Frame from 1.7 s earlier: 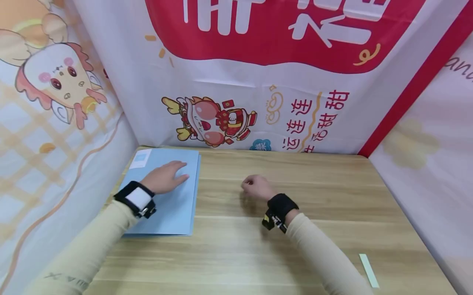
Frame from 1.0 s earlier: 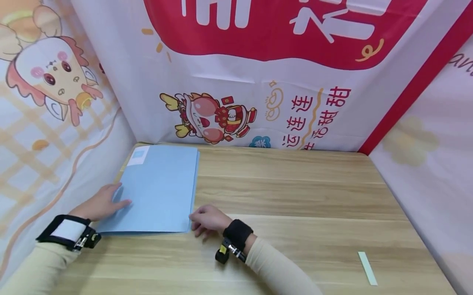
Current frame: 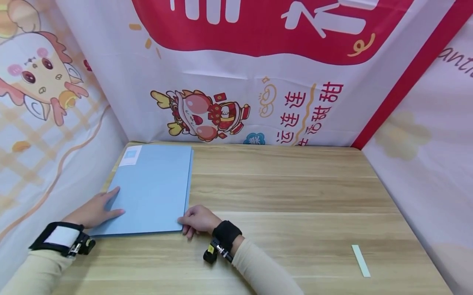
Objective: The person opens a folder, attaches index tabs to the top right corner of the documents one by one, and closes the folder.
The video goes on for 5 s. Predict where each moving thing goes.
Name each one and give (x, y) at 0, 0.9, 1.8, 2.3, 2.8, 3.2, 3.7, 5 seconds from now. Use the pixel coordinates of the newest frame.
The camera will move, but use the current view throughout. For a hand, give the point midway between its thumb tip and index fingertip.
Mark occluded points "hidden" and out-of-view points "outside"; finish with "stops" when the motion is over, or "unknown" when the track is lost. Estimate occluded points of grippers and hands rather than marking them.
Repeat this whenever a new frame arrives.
light blue folder with clipped documents: (149, 189) (150, 190) (160, 191) (179, 193) (206, 193) (228, 197) (250, 201) (247, 197)
left hand: (118, 199) (119, 198) (131, 201) (150, 202) (176, 204) (194, 211) (220, 214) (171, 195)
right hand: (178, 223) (179, 223) (190, 222) (204, 220) (228, 215) (246, 212) (253, 205) (186, 216)

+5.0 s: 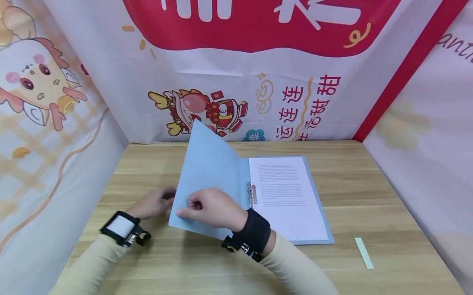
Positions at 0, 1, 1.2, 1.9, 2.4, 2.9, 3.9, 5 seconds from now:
light blue folder with clipped documents: (245, 193) (240, 197) stops
left hand: (172, 194) (170, 179) (175, 191) (175, 199) (175, 199) (174, 199) (175, 199) (174, 185)
right hand: (184, 214) (170, 236) (172, 238) (198, 210) (235, 197) (268, 198) (274, 202) (275, 199)

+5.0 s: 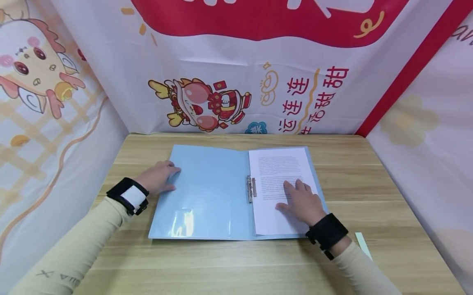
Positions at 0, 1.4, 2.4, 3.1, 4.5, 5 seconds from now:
pale green index tab pad: (363, 246) (363, 246) (363, 246) (362, 245) (359, 240) (356, 232)
left hand: (175, 178) (206, 192) (269, 193) (275, 213) (272, 219) (272, 218)
right hand: (277, 194) (303, 201) (337, 213) (356, 245) (356, 245) (354, 235)

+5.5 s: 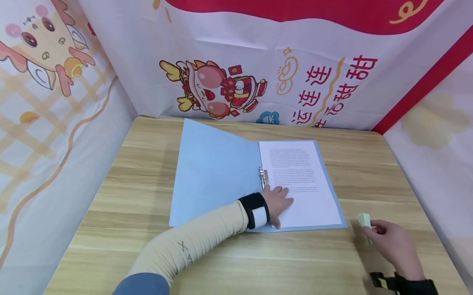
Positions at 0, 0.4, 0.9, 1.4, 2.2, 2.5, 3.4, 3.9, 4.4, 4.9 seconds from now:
pale green index tab pad: (365, 225) (360, 221) (356, 211) (329, 210) (300, 205) (294, 203) (287, 207) stops
left hand: (283, 213) (286, 209) (299, 201) (304, 205) (286, 198) (280, 197) (275, 201) stops
right hand: (362, 224) (355, 218) (345, 210) (322, 207) (296, 203) (295, 202) (289, 208) (289, 210) (292, 209) (296, 209)

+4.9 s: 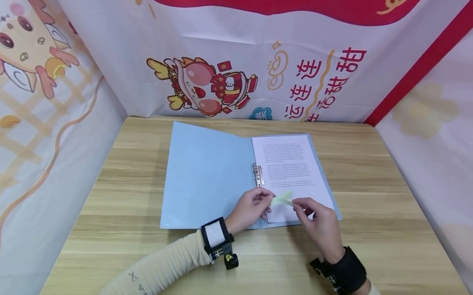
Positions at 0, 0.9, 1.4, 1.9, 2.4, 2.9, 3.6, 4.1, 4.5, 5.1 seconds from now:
pale green index tab pad: (281, 200) (281, 210) (277, 215) (278, 217) (279, 217) (277, 217) (273, 214) (288, 226) (288, 233) (290, 245)
single pale green index tab: hidden hidden (289, 211) (293, 212) (297, 211) (299, 210) (307, 204) (312, 201) stops
left hand: (271, 196) (277, 207) (275, 212) (275, 214) (275, 216) (273, 216) (270, 213) (275, 227) (276, 235) (276, 243)
right hand: (290, 204) (289, 209) (292, 209) (295, 208) (299, 206) (304, 204) (312, 202) stops

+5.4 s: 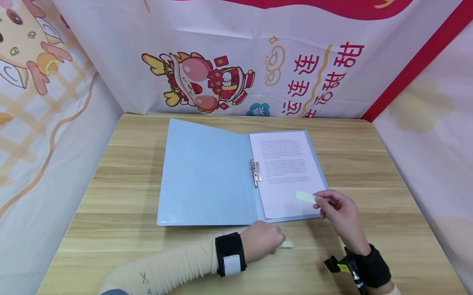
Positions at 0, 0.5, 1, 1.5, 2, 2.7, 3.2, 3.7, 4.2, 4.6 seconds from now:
light blue folder with clipped documents: (244, 175) (244, 175) (244, 175) (243, 174) (240, 174) (220, 179) (209, 184) stops
single pale green index tab: (307, 197) (307, 197) (306, 193) (308, 191) (307, 192) (310, 188) (303, 176) (301, 156) (294, 149) (292, 149)
left hand: (273, 246) (277, 238) (267, 184) (255, 164) (252, 164) (234, 173) (227, 177) (248, 152) (275, 147) (281, 155)
right hand: (312, 197) (312, 196) (312, 192) (313, 192) (312, 190) (315, 187) (309, 176) (305, 155) (298, 147) (296, 148)

